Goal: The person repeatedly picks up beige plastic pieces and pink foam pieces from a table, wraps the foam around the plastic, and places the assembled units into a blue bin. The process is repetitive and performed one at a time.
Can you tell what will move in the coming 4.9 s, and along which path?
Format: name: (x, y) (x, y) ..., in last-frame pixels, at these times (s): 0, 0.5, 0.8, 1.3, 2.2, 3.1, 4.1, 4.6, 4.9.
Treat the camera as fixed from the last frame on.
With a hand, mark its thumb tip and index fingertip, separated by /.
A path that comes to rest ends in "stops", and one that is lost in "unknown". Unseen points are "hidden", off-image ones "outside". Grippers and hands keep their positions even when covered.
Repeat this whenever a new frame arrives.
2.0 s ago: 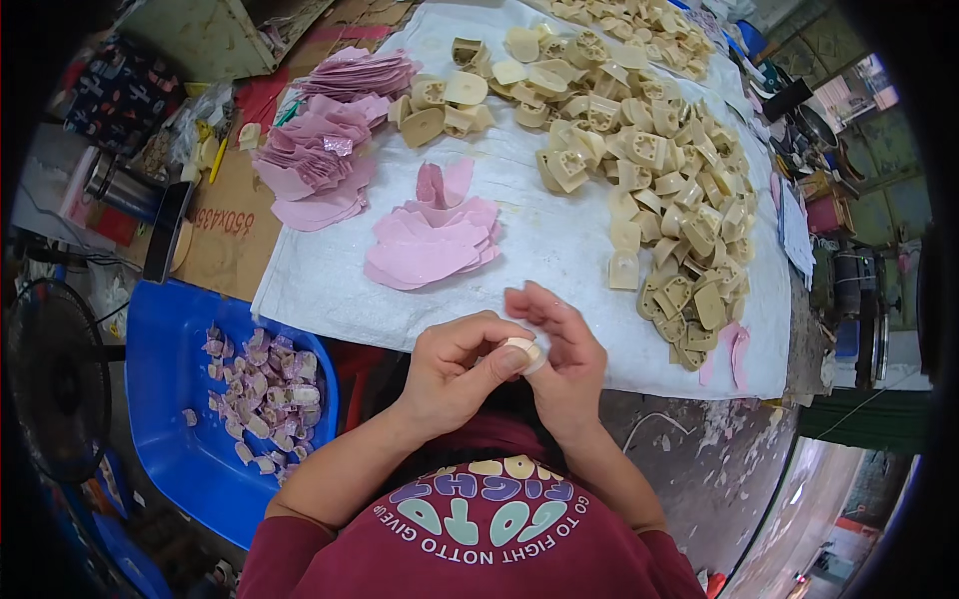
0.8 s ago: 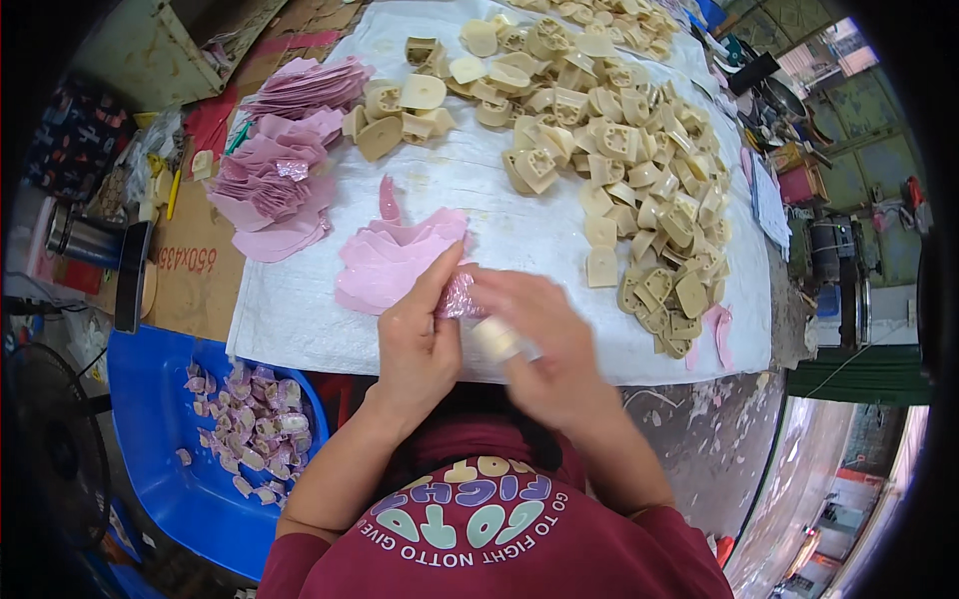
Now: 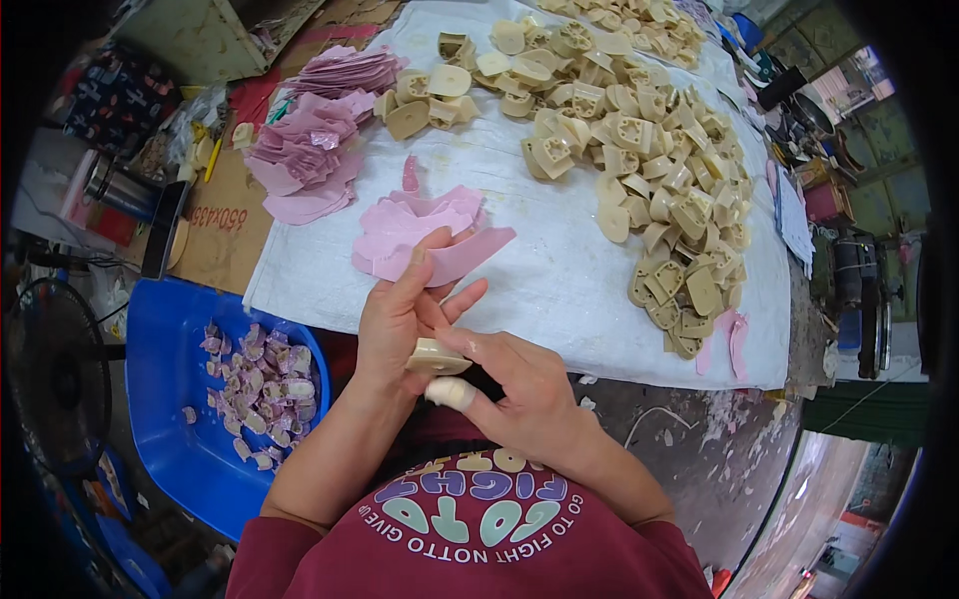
beige plastic heel piece: (436, 358) (488, 337) (488, 341) (495, 323) (493, 344) (498, 328) (504, 338) (496, 321) (499, 326)
pink glittery foam strip: (457, 258) (455, 289) (446, 294) (485, 289) (492, 323) (474, 351) (503, 315) (509, 322) (493, 314)
left hand: (423, 246)/(453, 232) (435, 292)/(479, 260) (437, 298)/(482, 264) (462, 304)/(474, 282) (484, 336)/(501, 282) (477, 325)/(485, 314) (479, 356)/(497, 346) (480, 339)/(482, 330) (490, 342)/(486, 327)
right hand: (449, 384)/(447, 339) (507, 346)/(508, 316) (510, 352)/(508, 320) (524, 343)/(520, 314) (510, 353)/(503, 332) (491, 349)/(503, 327) (523, 357)/(511, 318) (504, 384)/(505, 306) (525, 369)/(518, 324)

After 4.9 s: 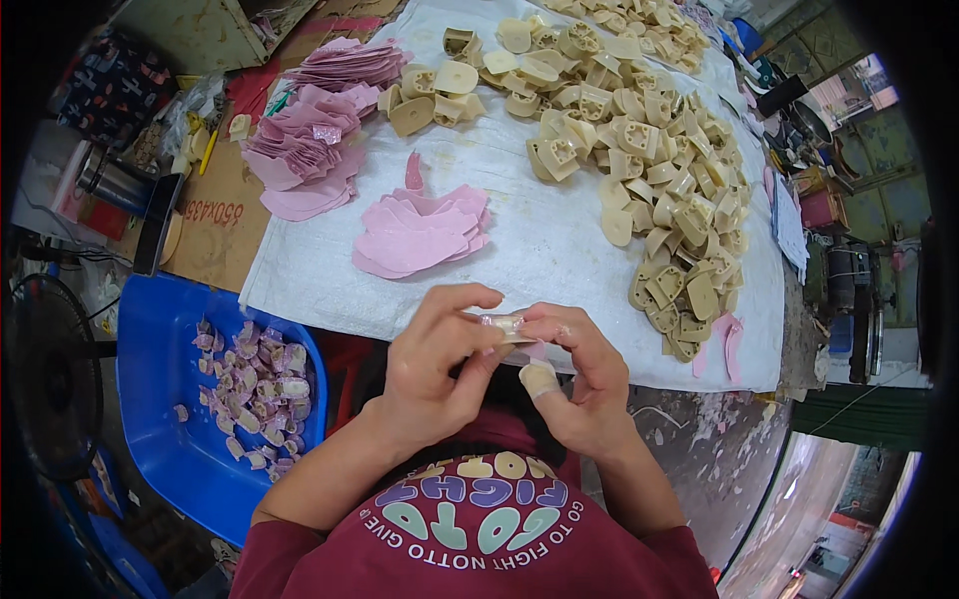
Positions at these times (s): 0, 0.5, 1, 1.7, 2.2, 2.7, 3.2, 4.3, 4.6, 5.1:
beige plastic heel piece: (506, 332) (503, 343) (510, 335) (487, 334) (481, 340) (511, 326) (522, 361) (504, 321) (496, 307) (485, 293)
pink glittery foam strip: (505, 322) (504, 327) (515, 323) (484, 307) (479, 352) (496, 321) (536, 367) (502, 301) (493, 288) (484, 279)
left hand: (497, 347)/(495, 333) (504, 340)/(499, 318) (490, 337)/(500, 314) (459, 295)/(473, 259) (473, 287)/(479, 260) (494, 346)/(484, 251) (483, 367)/(531, 310) (512, 341)/(485, 299) (511, 325)/(476, 293) (478, 309)/(463, 249)
right hand: (531, 375)/(526, 330) (523, 349)/(523, 323) (525, 340)/(523, 330) (509, 336)/(494, 292) (494, 330)/(476, 290) (520, 358)/(499, 289) (524, 320)/(508, 307) (543, 287)/(512, 273) (535, 291)/(509, 269) (517, 314)/(497, 312)

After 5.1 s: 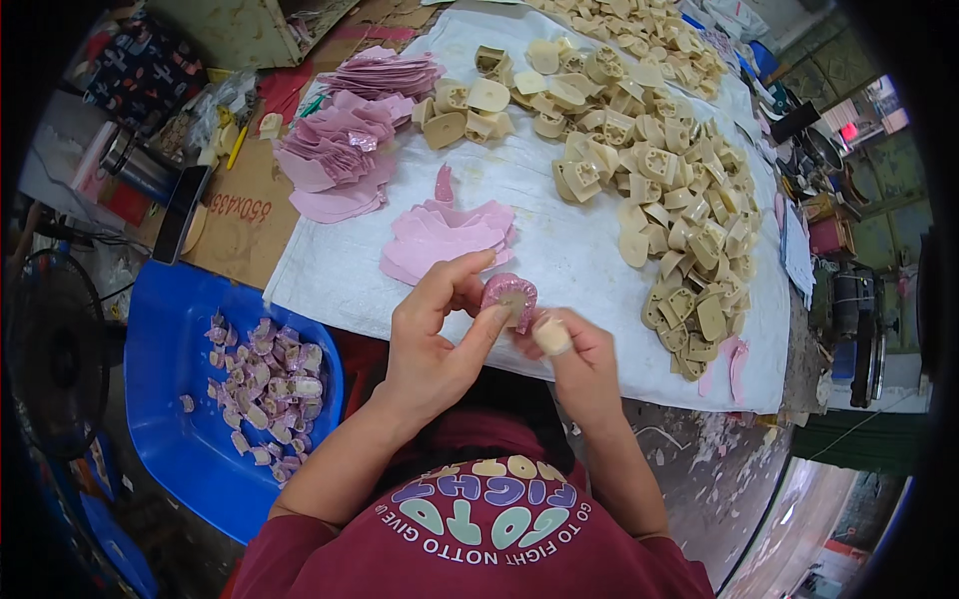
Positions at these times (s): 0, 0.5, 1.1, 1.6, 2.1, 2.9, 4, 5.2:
beige plastic heel piece: (509, 304) (517, 346) (511, 314) (494, 317) hidden hidden hidden hidden
pink glittery foam strip: (509, 291) (512, 365) (503, 297) (493, 312) hidden hidden hidden hidden
left hand: (503, 319)/(492, 261) (511, 300)/(533, 300) (513, 321)/(516, 298) (496, 338)/(499, 306) (366, 392)/(334, 323) (448, 393)/(453, 399) (470, 400)/(481, 391) (337, 312)/(333, 330)
right hand: (538, 325)/(518, 323) (541, 315)/(513, 352) (551, 313)/(535, 316) (501, 330)/(499, 289) (452, 356)/(472, 274) (483, 422)/(477, 369) (570, 425)/(570, 415) (579, 379)/(572, 358)

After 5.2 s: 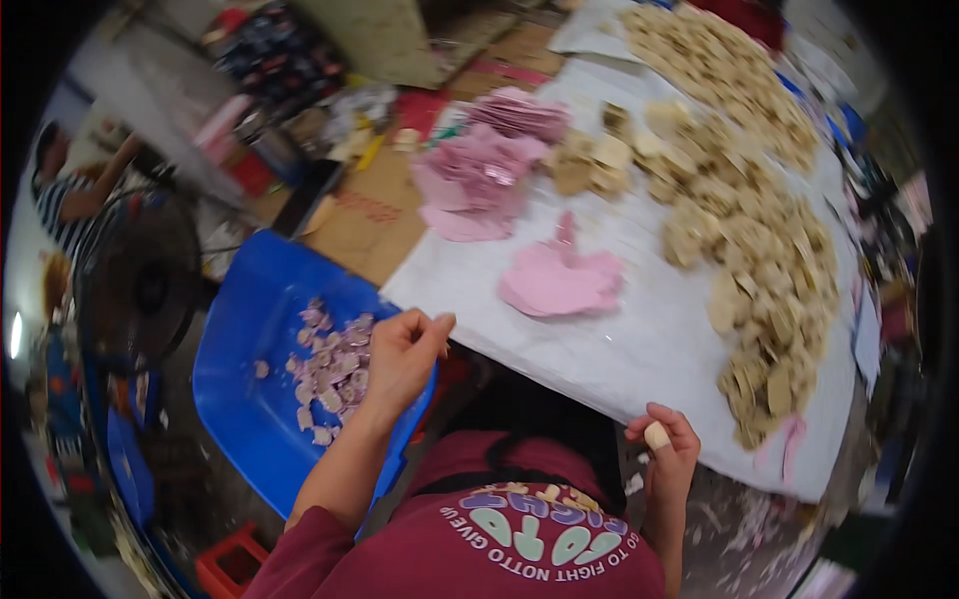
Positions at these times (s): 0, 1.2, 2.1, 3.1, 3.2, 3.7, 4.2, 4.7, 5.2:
roll of masking tape: (319, 214) (298, 211) (558, 314) (511, 316) (501, 304) (462, 267) (471, 288) (436, 283) (446, 259)
strip of masking tape: hidden hidden hidden (560, 359) (558, 356) (522, 342) (510, 343) (497, 344) (499, 337)
left hand: (448, 324)/(440, 339) (365, 248)/(328, 212) (557, 366)/(561, 350) (524, 361)/(511, 352) (519, 350)/(510, 341) (476, 322)/(483, 302) (486, 352)/(492, 332) (465, 347)/(450, 330) (448, 333)/(465, 302)
right hand: (651, 428)/(649, 408) (655, 390)/(655, 377) (576, 361)/(597, 307) (584, 374)/(585, 364) (586, 379)/(585, 365) (570, 348)/(585, 308) (530, 351)/(531, 337) (542, 370)/(534, 347) (523, 334)/(539, 288)

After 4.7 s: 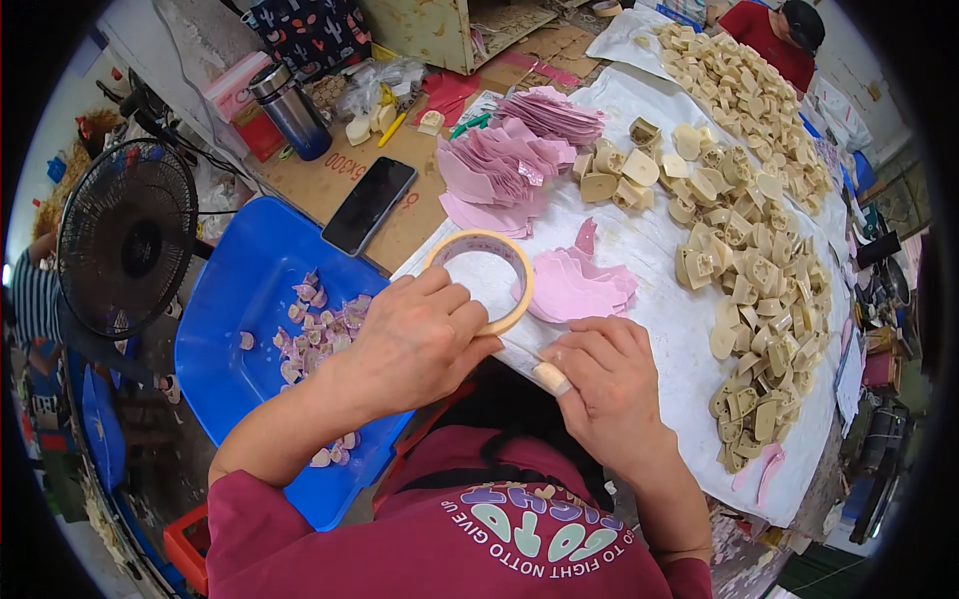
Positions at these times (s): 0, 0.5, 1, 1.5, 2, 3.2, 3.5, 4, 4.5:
roll of masking tape: (478, 283) (501, 259) (488, 268) (487, 250) (441, 219) (521, 234) (506, 317) (312, 175) (321, 168)
strip of masking tape: (518, 349) (522, 342) (525, 336) (519, 313) (513, 289) hidden hidden (648, 408) (624, 412)
left hand: (484, 348)/(473, 329) (472, 332)/(494, 303) (479, 334)/(491, 315) (463, 317)/(487, 291) (449, 288)/(455, 268) (499, 302)/(530, 280) (477, 385)/(492, 369) (316, 198)/(315, 191) (342, 199)/(318, 159)
right hand: (558, 379)/(555, 356) (545, 342)/(570, 299) (549, 360)/(551, 344) (560, 320)/(609, 240) (566, 326)/(561, 297) (557, 322)/(575, 301) (538, 389)/(547, 379) (662, 376)/(650, 375) (633, 388)/(622, 385)

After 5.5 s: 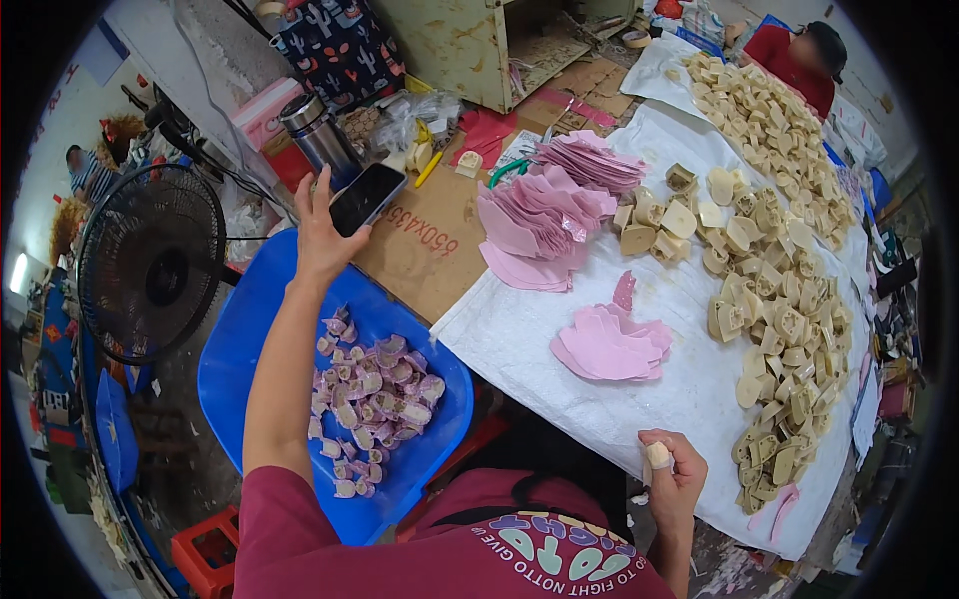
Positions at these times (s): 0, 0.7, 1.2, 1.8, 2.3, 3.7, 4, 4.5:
black smartphone: (366, 199) (431, 250) stops
strip of masking tape: (646, 466) (669, 461) (652, 469) (643, 453) (670, 458) (687, 457) (688, 462) (682, 464)
left hand: (363, 227)/(327, 166) (636, 426)/(653, 403) (658, 467)/(653, 475) (638, 449)/(648, 456) (648, 439)/(670, 448) (667, 464)/(684, 456) (665, 470)/(689, 462) (657, 487)/(683, 464)
right hand: (655, 446)/(646, 441) (686, 464)/(683, 436) (666, 467)/(711, 429) (646, 493)/(723, 424) (671, 463)/(683, 435) (669, 479)/(672, 415) (671, 479)/(664, 418) (682, 468)/(667, 415)

